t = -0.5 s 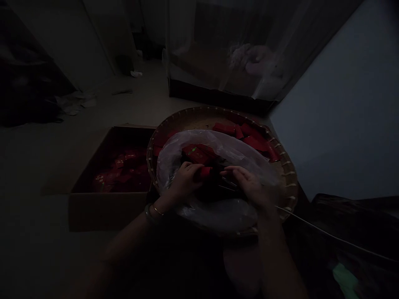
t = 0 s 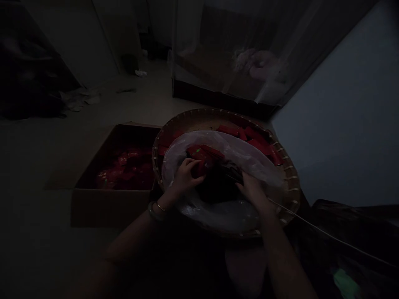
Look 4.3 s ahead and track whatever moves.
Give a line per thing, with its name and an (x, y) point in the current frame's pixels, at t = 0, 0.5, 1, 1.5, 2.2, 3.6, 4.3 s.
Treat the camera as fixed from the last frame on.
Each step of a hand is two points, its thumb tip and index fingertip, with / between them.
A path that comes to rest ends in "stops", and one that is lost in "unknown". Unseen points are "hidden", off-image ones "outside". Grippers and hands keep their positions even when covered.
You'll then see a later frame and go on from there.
left hand: (204, 175)/(203, 162) (204, 179)/(204, 165) (204, 179)/(204, 165) (203, 178)/(203, 164) (203, 178)/(203, 163) (205, 184)/(206, 169) (205, 184)/(206, 169)
right hand: (236, 185)/(234, 168) (219, 183)/(208, 175) (217, 186)/(204, 179) unknown

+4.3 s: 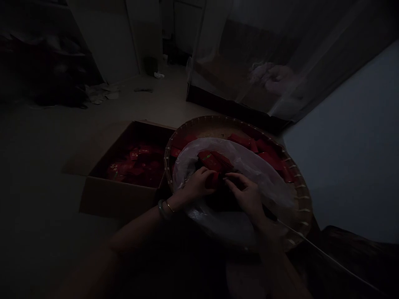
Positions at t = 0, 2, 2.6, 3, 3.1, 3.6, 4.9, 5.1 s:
red foil pouch: (213, 179) (220, 185) (230, 193) (231, 197) (231, 197) (228, 193) (228, 190) (224, 193)
black corded heat sealer: (266, 211) (248, 191) (264, 197) (262, 195) (262, 195) (259, 192) hidden hidden
left hand: (214, 190)/(217, 174) (220, 188)/(219, 186) (235, 202)/(232, 196) (228, 212)/(230, 206) (226, 212)/(228, 207) (221, 208)/(223, 205) (218, 205)/(221, 200) (218, 208)/(219, 203)
right hand: (226, 180)/(225, 176) (243, 196)/(243, 183) (251, 199)/(250, 183) (247, 191)/(243, 183) (246, 191)/(242, 182) (247, 192)/(243, 181) (241, 180)/(236, 177) (231, 177)/(231, 186)

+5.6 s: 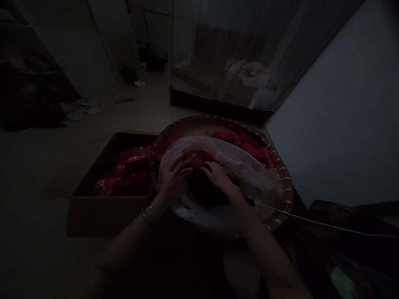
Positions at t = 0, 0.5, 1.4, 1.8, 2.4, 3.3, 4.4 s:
red foil pouch: hidden (195, 162) (205, 174) (206, 178) (206, 176) (194, 171) (192, 171)
left hand: (185, 163)/(184, 158) (192, 168)/(190, 163) (199, 176)/(201, 180) (197, 177)/(198, 176) (195, 176)/(196, 164) stops
right hand: (203, 168)/(203, 166) (203, 165)/(201, 164) (212, 172)/(212, 161) (215, 172)/(213, 173) (214, 174)/(205, 175) (215, 201)/(209, 192) (206, 202)/(195, 190)

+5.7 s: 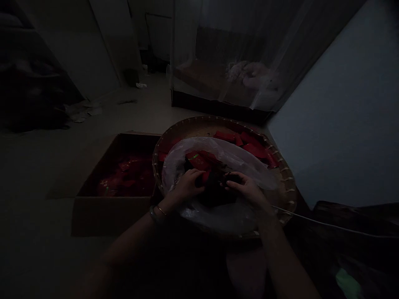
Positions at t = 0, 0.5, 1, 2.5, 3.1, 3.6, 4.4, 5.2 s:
red foil pouch: (203, 179) (205, 179) (207, 180) (208, 178) (214, 183) (213, 184) (215, 185) (210, 191)
left hand: (203, 187)/(207, 173) (204, 188)/(207, 175) (203, 189)/(207, 175) (208, 189)/(207, 171) (208, 197)/(209, 188) (212, 196)/(214, 190) (214, 203)/(215, 195) (216, 189)/(215, 187)
right hand: (226, 182)/(227, 176) (220, 185)/(213, 177) (216, 182)/(212, 176) (212, 179)/(212, 182) (218, 184)/(218, 183) (218, 183)/(217, 186) (219, 183)/(221, 176) (219, 178)/(218, 180)

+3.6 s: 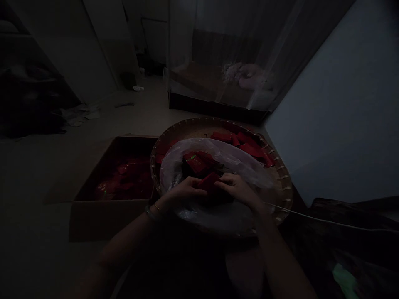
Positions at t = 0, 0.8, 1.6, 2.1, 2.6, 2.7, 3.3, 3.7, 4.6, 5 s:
red foil pouch: (210, 184) (211, 186) (208, 191) (207, 191) (207, 192) (208, 192) (209, 192) (209, 192) (217, 192) (217, 191)
black corded heat sealer: (247, 194) (247, 194) (247, 194) (229, 183) (231, 191) (231, 192) (235, 193) (234, 191) (239, 183) (237, 183)
left hand: (209, 196)/(211, 190) (211, 203)/(213, 195) (213, 190)/(212, 188) (211, 196)/(211, 188) (211, 196)/(211, 191) (211, 196)/(210, 190) (211, 199)/(211, 192) (211, 199)/(211, 193) (213, 204)/(214, 203) (213, 202)/(213, 201)
right hand: (215, 183)/(214, 186) (215, 183)/(217, 176) (216, 178)/(215, 181) (228, 191)/(225, 182) (229, 188)/(227, 178) (226, 195)/(225, 182) (233, 199)/(230, 187) (230, 196)/(228, 187) (231, 186)/(227, 180) (231, 184)/(229, 179)

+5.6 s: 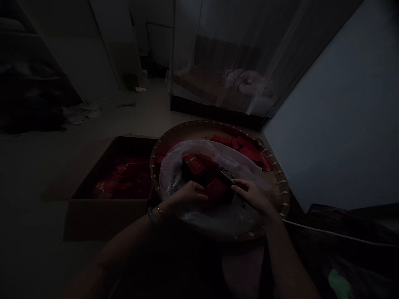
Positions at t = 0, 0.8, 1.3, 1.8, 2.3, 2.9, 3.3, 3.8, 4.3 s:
red foil pouch: (216, 191) (212, 193) (163, 155) (128, 169) stops
red foil pouch: hidden hidden hidden (195, 164) (197, 166) (205, 179) (207, 184) (209, 181) (206, 184)
black corded heat sealer: (236, 184) hidden hidden (237, 198) stops
left hand: (207, 199)/(208, 199) (205, 202)/(205, 202) (183, 165)/(185, 163) (193, 169)/(192, 168) (185, 166)/(183, 161) (205, 191)/(206, 185) (203, 188)/(203, 183) (199, 179)/(199, 177) (195, 172)/(201, 172)
right hand: (232, 185)/(230, 180) (218, 176)/(219, 183) (219, 169)/(213, 173) (196, 171)/(198, 170) (213, 171)/(208, 168) (212, 179)/(212, 167) (214, 179)/(213, 181) (210, 184)/(210, 182) (214, 182)/(204, 183)

